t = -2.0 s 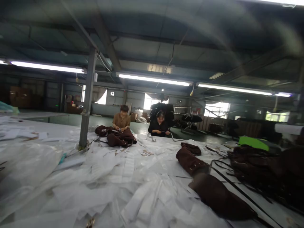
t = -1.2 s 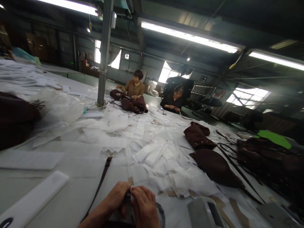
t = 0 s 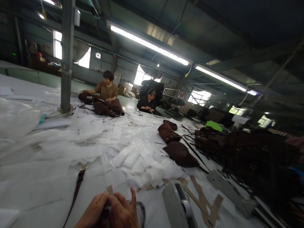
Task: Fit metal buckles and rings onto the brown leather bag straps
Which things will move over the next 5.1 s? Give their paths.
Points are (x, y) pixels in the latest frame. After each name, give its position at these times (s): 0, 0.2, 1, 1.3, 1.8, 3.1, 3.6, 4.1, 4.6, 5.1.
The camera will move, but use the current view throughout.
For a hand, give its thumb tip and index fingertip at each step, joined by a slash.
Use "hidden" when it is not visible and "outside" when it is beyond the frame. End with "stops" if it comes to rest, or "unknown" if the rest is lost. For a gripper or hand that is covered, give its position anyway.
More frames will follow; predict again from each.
coiled strap wrapped in white film: (109, 212) (116, 208) (111, 202) (113, 205) (112, 209) (119, 203) (121, 203) (121, 204) (117, 205) (114, 209)
right hand: (109, 209)/(108, 197) (113, 207)/(118, 191) (119, 202)/(114, 198) (119, 202)/(115, 201) (110, 217)/(112, 204) (121, 190)/(123, 197) (124, 189)/(123, 195) (123, 197)/(122, 204) (118, 202)/(118, 208) (120, 206)/(112, 205)

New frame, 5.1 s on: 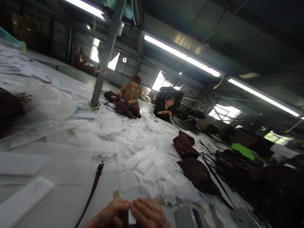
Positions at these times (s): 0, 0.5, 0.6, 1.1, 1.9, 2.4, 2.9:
left hand: (134, 202)/(127, 208) (133, 195)/(130, 207) (131, 195)/(129, 208) (131, 198)/(130, 211) (129, 200)/(126, 212) (131, 206)/(132, 209) (129, 207)/(131, 213)
right hand: (136, 216)/(129, 212) (134, 205)/(128, 205) (135, 205)/(129, 204) (132, 212)/(130, 204) (134, 213)/(128, 203) (134, 207)/(131, 205) (133, 210)/(129, 207)

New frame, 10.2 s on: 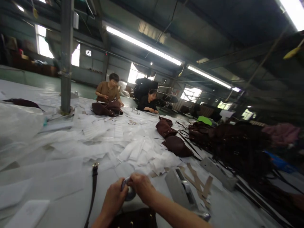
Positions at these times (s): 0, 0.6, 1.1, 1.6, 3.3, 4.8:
right hand: (130, 183)/(131, 185) (128, 186)/(126, 183) (129, 189)/(126, 176) (130, 185)/(129, 180) (206, 211)/(206, 219) (181, 221)/outside

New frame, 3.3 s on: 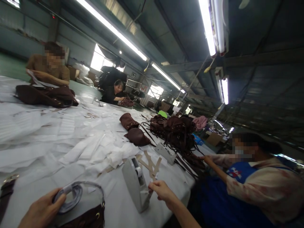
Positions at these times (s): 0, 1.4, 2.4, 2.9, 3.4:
coiled strap wrapped in white film: (69, 196) (72, 191) (76, 188) (72, 188) (67, 195)
left hand: (66, 191)/(67, 192) (67, 187)/(70, 188) (68, 186)/(72, 183) (67, 185)/(71, 186) (68, 182)/(65, 177)
right hand: (149, 183)/(149, 188) (127, 199)/(127, 205) (72, 182)/(70, 189) (74, 184)/(76, 185) (72, 183)/(60, 175)

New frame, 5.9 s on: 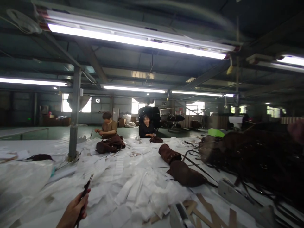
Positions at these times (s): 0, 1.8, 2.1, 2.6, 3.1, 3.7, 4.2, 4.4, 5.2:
brown leather strap with metal buckle: (87, 186) (91, 210) (95, 212) (97, 213) (96, 211) (97, 208) (105, 214) stops
small translucent plastic sleeve: hidden (120, 198) (106, 217) (103, 226) (104, 225) (108, 220) (117, 211) (117, 210) (111, 211)
left hand: (91, 193)/(90, 190) (96, 206)/(97, 219) (102, 211)/(99, 221) (103, 216)/(103, 212) (102, 212)/(102, 212) (96, 205)/(101, 212) (107, 213)/(112, 218) (106, 214)/(113, 214) (106, 212)/(105, 226)

